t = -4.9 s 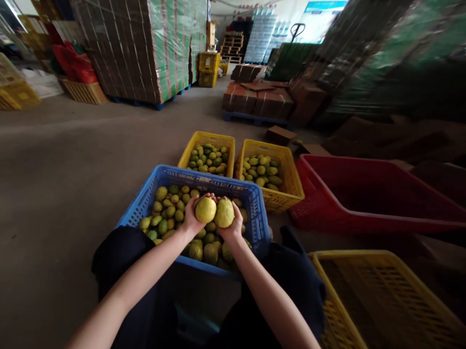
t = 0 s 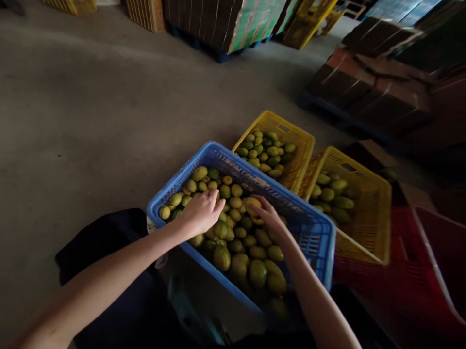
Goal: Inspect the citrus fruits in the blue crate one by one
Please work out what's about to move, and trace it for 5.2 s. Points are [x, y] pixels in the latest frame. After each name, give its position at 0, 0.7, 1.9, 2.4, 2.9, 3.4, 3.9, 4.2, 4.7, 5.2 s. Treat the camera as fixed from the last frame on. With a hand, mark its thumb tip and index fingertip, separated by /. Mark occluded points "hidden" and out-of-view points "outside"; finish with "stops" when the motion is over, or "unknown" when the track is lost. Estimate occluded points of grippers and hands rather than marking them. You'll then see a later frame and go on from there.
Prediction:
smooth yellow lemon: hidden [202, 208] [260, 199] [296, 215] [323, 238] [316, 239] [305, 232] [303, 232] [275, 222] [281, 243]
large bumpy yellow-green citrus fruit: hidden hidden [320, 221] [323, 239] [340, 244] [329, 247] [330, 248] [332, 249] [306, 246] [311, 257]
left hand: [221, 200]/[220, 200] [195, 187]/[206, 192] [250, 181]/[268, 198] [318, 229]/[292, 198] [336, 273]/[316, 218] [323, 269]/[320, 224] [314, 263]/[306, 217] [315, 258]/[297, 214] [279, 203]/[286, 232] [306, 242]/[295, 232]

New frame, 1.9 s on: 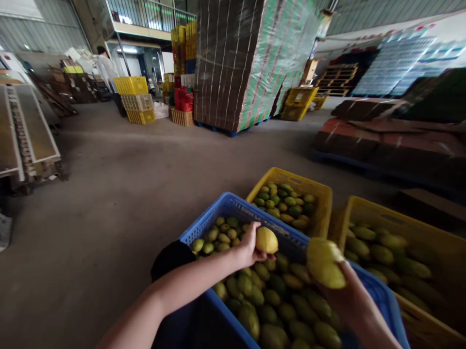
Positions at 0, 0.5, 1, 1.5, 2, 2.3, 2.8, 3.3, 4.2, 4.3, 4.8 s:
smooth yellow lemon: [267, 240] [289, 247] [307, 261] [302, 263] [299, 262] [298, 262] [282, 262] [284, 275] [242, 259] [237, 258] [228, 256]
large bumpy yellow-green citrus fruit: [325, 263] [331, 282] [341, 281] [332, 284] [333, 285] [334, 286] [317, 287] [317, 293] [311, 295] [310, 294] [304, 292]
left hand: [256, 223]/[273, 239] [302, 254]/[287, 235] [321, 290]/[301, 246] [314, 291]/[303, 250] [312, 291]/[298, 249] [310, 284]/[293, 249] [281, 242]/[295, 274] [302, 271]/[296, 267] [242, 243]/[252, 248] [237, 243]/[245, 246] [228, 242]/[237, 245]
right hand: [335, 259]/[317, 258] [318, 273]/[322, 265] [318, 279]/[328, 267] [308, 281]/[329, 266] [308, 281]/[331, 267] [311, 282]/[328, 269] [321, 271]/[299, 267] [307, 289]/[307, 269] [319, 274]/[317, 281] [319, 273]/[316, 279] [316, 277]/[307, 275]

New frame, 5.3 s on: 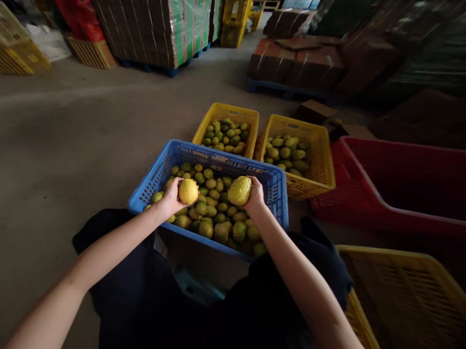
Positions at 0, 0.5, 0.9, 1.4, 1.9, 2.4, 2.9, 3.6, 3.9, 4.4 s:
smooth yellow lemon: [188, 191] [208, 189] [211, 189] [192, 188] [204, 180] [226, 174] [221, 168] [216, 170] [216, 167] [213, 172]
large bumpy yellow-green citrus fruit: [240, 191] [241, 192] [242, 192] [232, 195] [230, 188] [252, 176] [243, 174] [236, 178] stops
left hand: [185, 179]/[194, 179] [205, 176]/[215, 175] [209, 176]/[219, 176] [188, 176]/[197, 178] [200, 168]/[207, 175] [232, 192]/[223, 163] [217, 167]/[212, 159] [216, 166]/[216, 165] [212, 164]/[213, 162] [203, 166]/[212, 167]
right hand: [246, 176]/[242, 177] [245, 176]/[241, 175] [248, 174]/[245, 178] [237, 180]/[233, 183] [233, 177]/[228, 180] [239, 185]/[262, 165] [249, 176]/[248, 168] [240, 175]/[237, 178] [241, 176]/[237, 176] [241, 176]/[233, 175]

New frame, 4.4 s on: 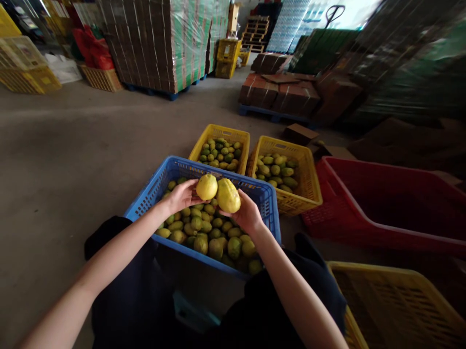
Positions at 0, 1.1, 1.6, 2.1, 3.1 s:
smooth yellow lemon: [207, 187] [201, 203] [215, 190] [219, 193] [208, 192]
large bumpy yellow-green citrus fruit: [228, 196] [223, 210] [232, 200] [242, 196] [237, 201]
left hand: [198, 181]/[207, 182] [198, 190]/[207, 210] [218, 180]/[219, 179] [222, 209]/[220, 182] [203, 184]/[212, 182]
right hand: [233, 191]/[225, 190] [223, 195]/[213, 200] [234, 191]/[232, 190] [230, 204]/[245, 186] [242, 188]/[235, 190]

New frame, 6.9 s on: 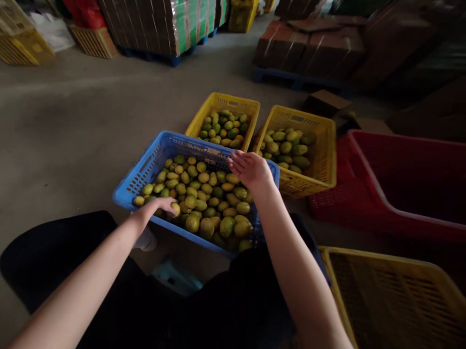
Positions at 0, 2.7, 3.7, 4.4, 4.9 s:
small yellow-green lemon: [175, 209] [183, 181] [209, 162] [206, 173] [201, 180]
large oval yellow-green citrus fruit: hidden [234, 175] [207, 190] [227, 181] [222, 200]
left hand: [180, 207]/[178, 203] [192, 181]/[189, 184] [205, 153]/[211, 157] [214, 187]/[212, 174] [205, 197]/[208, 173]
right hand: [240, 156]/[239, 150] [236, 161]/[235, 164] [207, 173]/[207, 175] [228, 169]/[230, 165] [206, 208]/[217, 192]

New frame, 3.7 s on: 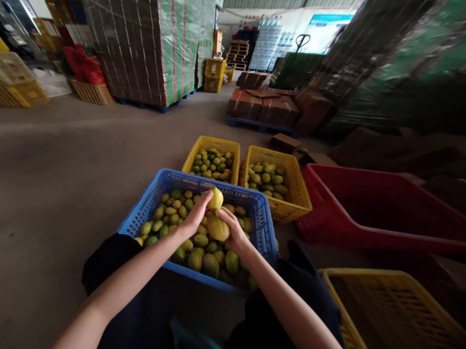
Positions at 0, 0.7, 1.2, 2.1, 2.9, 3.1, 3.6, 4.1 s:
small yellow-green lemon: [215, 199] [214, 209] [213, 217] [209, 216] [207, 216] [210, 213] [205, 205] [186, 211]
large oval yellow-green citrus fruit: [218, 226] [236, 217] [234, 234] [231, 226] [231, 217] [231, 216] [231, 213] [227, 216]
left hand: [212, 192]/[216, 194] [225, 222]/[219, 210] [220, 233]/[218, 210] [216, 213]/[213, 219] [207, 205]/[207, 222] [207, 202]/[214, 216] [201, 195]/[207, 195] [184, 199]/[192, 200]
right hand: [217, 210]/[215, 211] [237, 206]/[235, 202] [220, 244]/[229, 227] [230, 218]/[232, 208] unknown

